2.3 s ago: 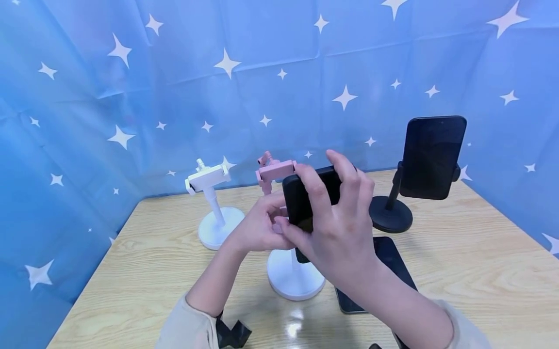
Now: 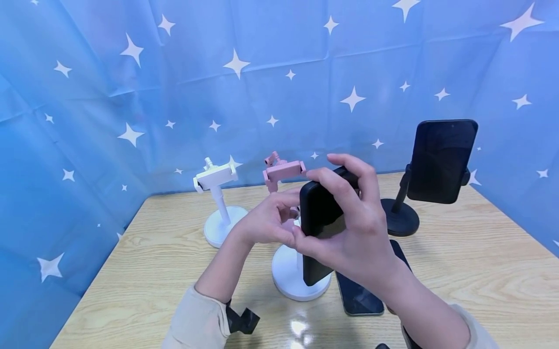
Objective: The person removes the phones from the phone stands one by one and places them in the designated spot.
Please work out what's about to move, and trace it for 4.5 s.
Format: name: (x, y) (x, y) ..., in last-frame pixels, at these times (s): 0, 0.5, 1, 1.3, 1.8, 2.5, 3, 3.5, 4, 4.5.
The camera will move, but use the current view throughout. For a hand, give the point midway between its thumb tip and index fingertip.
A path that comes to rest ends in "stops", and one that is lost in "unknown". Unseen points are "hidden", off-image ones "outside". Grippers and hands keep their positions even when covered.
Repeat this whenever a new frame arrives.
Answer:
large black smartphone: (327, 223) (325, 230) (360, 246) (425, 275) (464, 304) (455, 297) (450, 293) (448, 285) stops
white phone stand: (300, 259) (298, 258) (301, 252) (304, 235) (336, 206) (335, 193) (331, 191) (337, 192) stops
left hand: (321, 226) (323, 223) (324, 220) (332, 211) (362, 185) (361, 172) (359, 163) (366, 158) stops
right hand: (310, 209) (320, 210) (352, 203) (395, 230) (429, 263) (424, 261) (418, 258) (416, 253) stops

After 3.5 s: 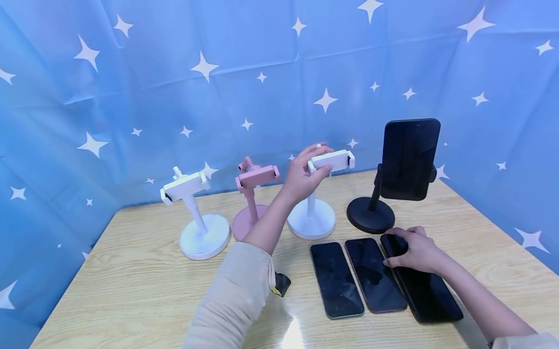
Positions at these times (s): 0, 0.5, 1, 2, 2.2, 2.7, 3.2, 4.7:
white phone stand: (312, 195) (313, 195) (315, 196) (316, 195) (315, 195) (313, 183) stops
black smartphone: (410, 160) (410, 160) (410, 160) (410, 160) (410, 160) (410, 160) (409, 158) (401, 176)
black phone stand: (376, 194) (376, 194) (376, 194) (376, 194) (376, 194) (376, 194) (379, 194) (358, 217)
left hand: (339, 159) (338, 159) (338, 159) (332, 160) (327, 167) (364, 185) (391, 168) (369, 191)
right hand: (392, 249) (391, 246) (391, 248) (391, 247) (394, 246) (443, 175) (433, 165) (425, 185)

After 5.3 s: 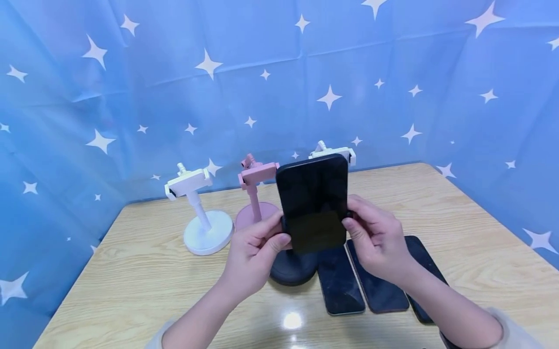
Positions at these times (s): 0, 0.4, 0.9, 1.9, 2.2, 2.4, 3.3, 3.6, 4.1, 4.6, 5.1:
black smartphone: (314, 204) (303, 213) (300, 222) (291, 224) (290, 224) (291, 223) (298, 224) (297, 228) (307, 236) (326, 236) (403, 252)
black phone stand: (294, 247) (286, 257) (285, 263) (277, 265) (277, 263) (277, 262) (277, 260) (277, 260) (278, 257) (280, 254) (285, 244)
left hand: (299, 222) (289, 232) (286, 239) (299, 234) (293, 244) (294, 244) (304, 247) (303, 248) (306, 236) (307, 236) (314, 221)
right hand: (345, 213) (333, 222) (330, 228) (270, 221) (273, 205) (276, 204) (281, 207) (279, 209) (293, 204) (322, 208) (383, 215)

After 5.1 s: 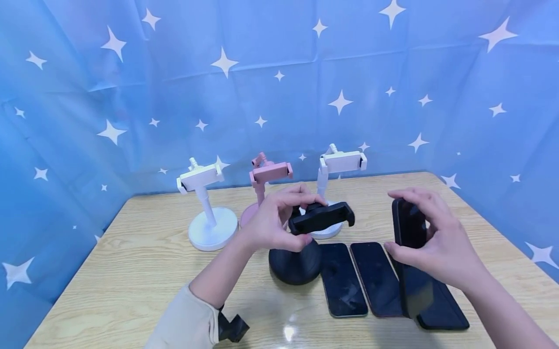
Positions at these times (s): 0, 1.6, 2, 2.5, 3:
black smartphone: (413, 257) (470, 283) (467, 281) (466, 285) hidden
black phone stand: (296, 243) (382, 202) stops
left hand: (327, 222) (433, 181) (426, 173) (422, 169) (409, 181)
right hand: (395, 220) (444, 253) (440, 246) (443, 247) unknown

